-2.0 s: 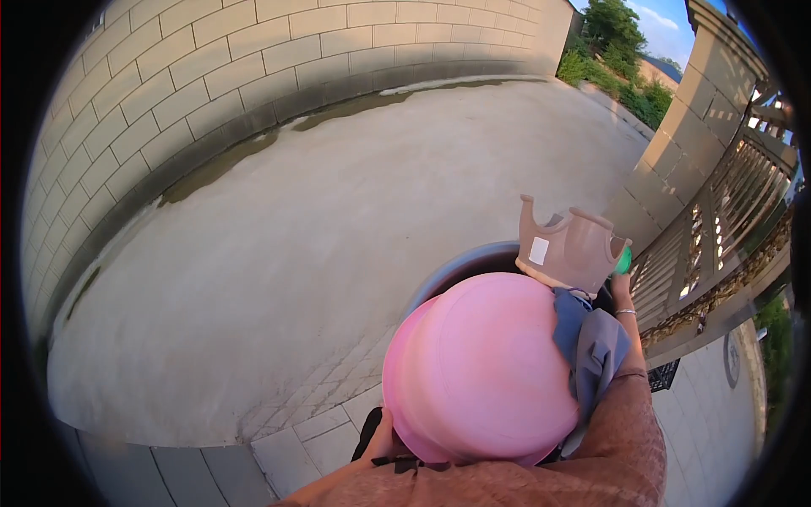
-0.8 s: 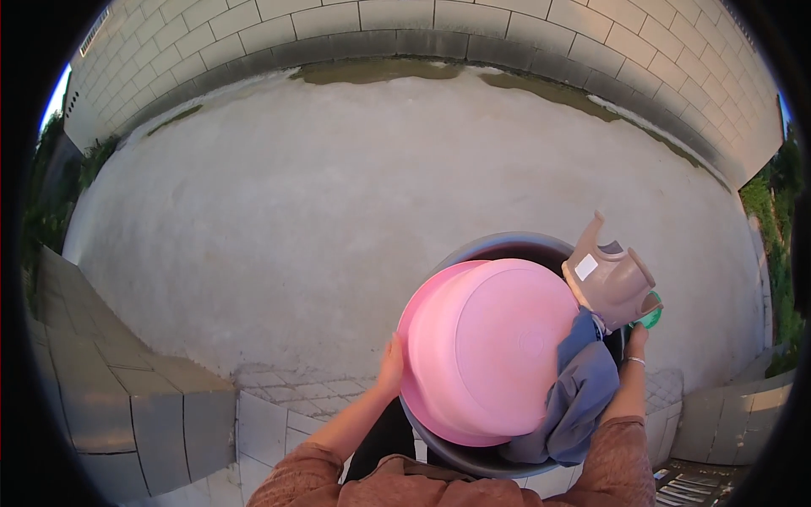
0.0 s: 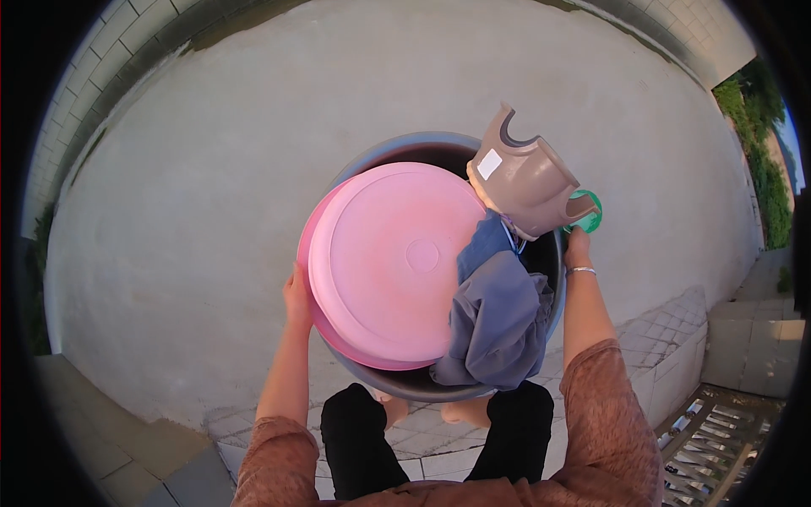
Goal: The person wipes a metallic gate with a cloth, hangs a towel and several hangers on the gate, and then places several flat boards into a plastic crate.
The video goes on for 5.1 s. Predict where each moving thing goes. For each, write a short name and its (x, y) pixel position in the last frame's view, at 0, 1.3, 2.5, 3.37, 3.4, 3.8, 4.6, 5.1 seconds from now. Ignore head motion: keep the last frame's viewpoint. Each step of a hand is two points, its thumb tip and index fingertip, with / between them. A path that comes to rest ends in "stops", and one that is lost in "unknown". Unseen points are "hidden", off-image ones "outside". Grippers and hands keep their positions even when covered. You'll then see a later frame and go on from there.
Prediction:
large steel basin: (433, 266) (459, 233) (476, 314) stops
pink plastic basin: (395, 264) (401, 204) (443, 276) stops
small beige plastic stool: (525, 180) (589, 139) (609, 259) (609, 259) (609, 259) (598, 198) (220, 406) (273, 340)
small green cup: (583, 212) (622, 195) (427, 420) (286, 385) (287, 385) (296, 395) stops
blue and grey clothes: (497, 311) (519, 281) (543, 372) stops
left hand: (295, 263)/(313, 266) (276, 216)/(294, 208) (398, 413)/(383, 368) (284, 394)/(287, 390) (284, 393)/(289, 391) (283, 381)/(273, 375) (270, 368)/(280, 335) (280, 345)/(286, 324)
right hand: (572, 227)/(567, 229) (617, 206)/(610, 199) (459, 383)/(446, 349) (605, 257)/(599, 247) (615, 240)/(611, 229) (611, 182)/(608, 199) (324, 295)/(300, 313) (365, 311)/(370, 303)

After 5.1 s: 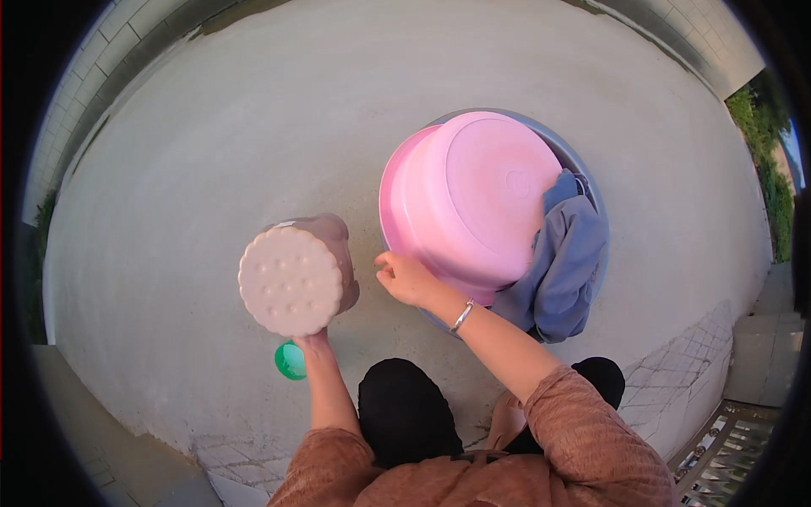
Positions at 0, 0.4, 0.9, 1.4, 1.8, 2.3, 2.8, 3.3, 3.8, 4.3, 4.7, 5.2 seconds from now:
pink plastic basin: (470, 203) (470, 203) (470, 203) (470, 203) (470, 203) (480, 227) (469, 221) (508, 190) (381, 98) (456, 194) (322, 145) (318, 161)
blue and grey clothes: (561, 264) (559, 267) (547, 285) (542, 286) (616, 287) (662, 283) (563, 294) (590, 300) (657, 268) (470, 81) (314, 153) (311, 168)
yellow bucket: hidden hidden hidden hidden hidden hidden hidden hidden (505, 244) (505, 244) (505, 244) (472, 222)
left hand: (285, 307)/(292, 290) (294, 309)/(298, 299) (289, 313)/(304, 317) (310, 304)/(316, 306) (317, 294)/(321, 295) (386, 235)/(379, 231) (361, 225)/(353, 223) (325, 139)/(345, 116) (270, 161)/(237, 129) (383, 256)/(396, 245) (300, 217)/(310, 199) (311, 200)/(317, 190)
right hand: (382, 267)/(385, 265) (560, 233)/(592, 204) (555, 334)/(551, 302) (564, 272)/(563, 262) (694, 256)/(686, 241) (726, 255)/(718, 237) (599, 264)/(592, 262) (635, 268)/(623, 266) (717, 252)/(710, 235) (523, 74)/(519, 46) (560, 232)/(561, 251) (496, 268)/(488, 269)

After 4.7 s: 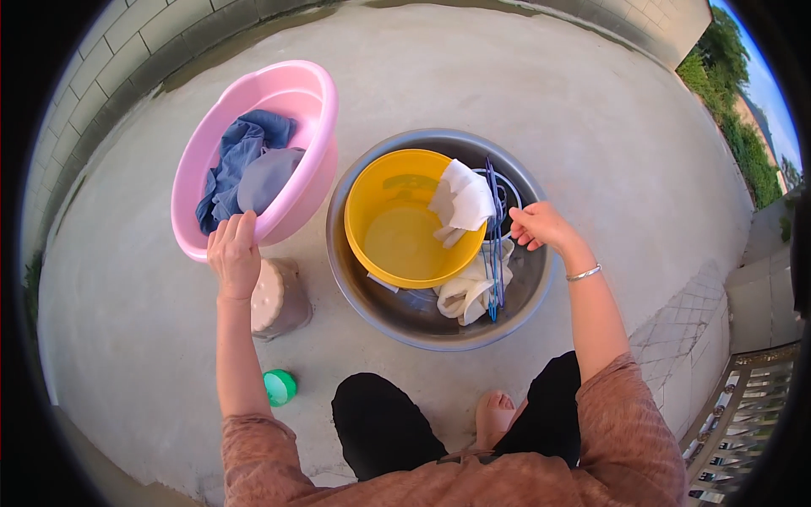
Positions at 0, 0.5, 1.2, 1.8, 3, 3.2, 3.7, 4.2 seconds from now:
pink plastic basin: (255, 161) (266, 185) (280, 190) stops
blue and grey clothes: (251, 171) (261, 193) (278, 198) stops
yellow bucket: (413, 218) (415, 217) (413, 221) (328, 213) (272, 307) stops
white cloths: (463, 199) (463, 199) (458, 201) (407, 143) (301, 239) (304, 239) (306, 219) (211, 309)
bunch of blue and purple hangers: (494, 238) (494, 238) (494, 238) (494, 238) (450, 233) stops
left hand: (247, 234)/(252, 215) (266, 223)/(269, 213) (311, 302)/(304, 305) (210, 295)/(223, 289) (226, 350)/(224, 351) (259, 281)/(244, 265) (276, 228)/(271, 222) (179, 308)/(173, 311)
right hand: (511, 211)/(516, 230) (454, 261)/(447, 265) (459, 267)/(448, 267) (425, 269)/(409, 256) (457, 288)/(460, 275) (456, 290)/(456, 283) (474, 285)/(476, 283) (470, 290)/(473, 286)

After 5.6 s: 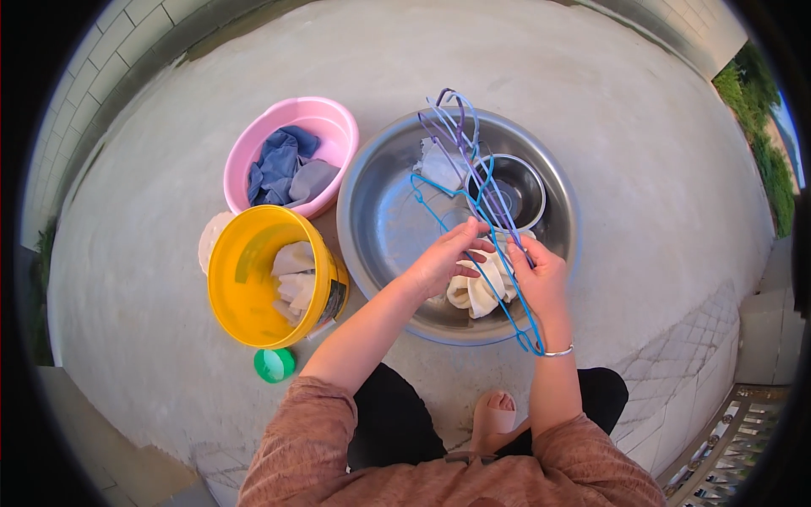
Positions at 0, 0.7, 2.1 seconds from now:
bunch of blue and purple hangers: (479, 209) (444, 230) (433, 234)
cream towel: (483, 281) (483, 281) (464, 271)
left hand: (475, 222)/(487, 233) (441, 235)/(448, 248) (445, 265)/(454, 252)
right hand: (512, 249)/(512, 239) (472, 275)/(475, 276) (469, 262)/(445, 259)

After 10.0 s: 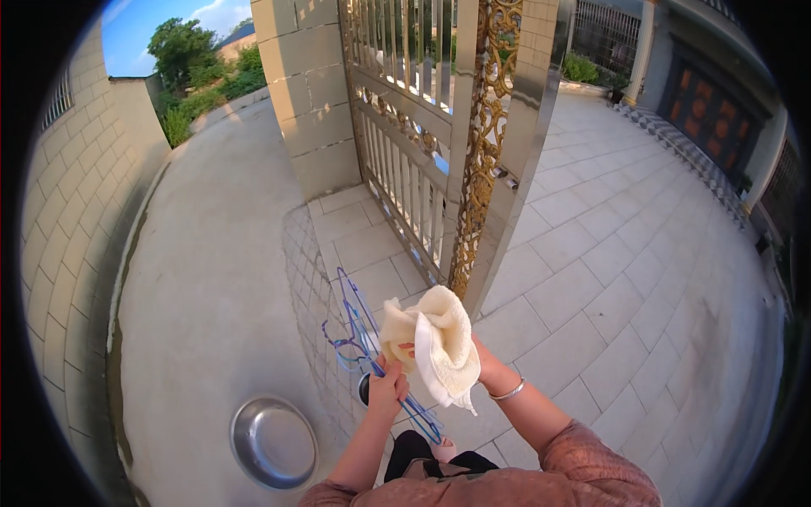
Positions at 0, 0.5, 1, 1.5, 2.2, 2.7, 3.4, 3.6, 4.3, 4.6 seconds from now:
bunch of blue and purple hangers: (374, 359) (376, 235) (395, 165) (372, 205) (367, 215) (367, 215) (374, 185) (379, 170) (568, 241) (582, 231)
cream towel: (435, 346) (426, 208) (434, 96) (458, 157) (445, 148) (435, 141) (440, 141) (465, 128) stops
left hand: (397, 365)/(393, 350) (398, 225)/(397, 219) (406, 150)/(406, 148) (390, 200)/(392, 196) (380, 209)/(383, 206) (379, 212)/(380, 209) (392, 186)/(398, 184) (402, 177)/(412, 176) (575, 242)/(575, 239) (592, 232)/(591, 231)
right hand: (428, 361)/(421, 321) (427, 172)/(425, 158) (438, 68)/(454, 63) (464, 108)/(460, 110) (461, 92)/(466, 94) (434, 107)/(451, 90) (456, 106)/(457, 103) (428, 118)/(428, 118) (587, 237)/(581, 218) (603, 227)/(596, 215)

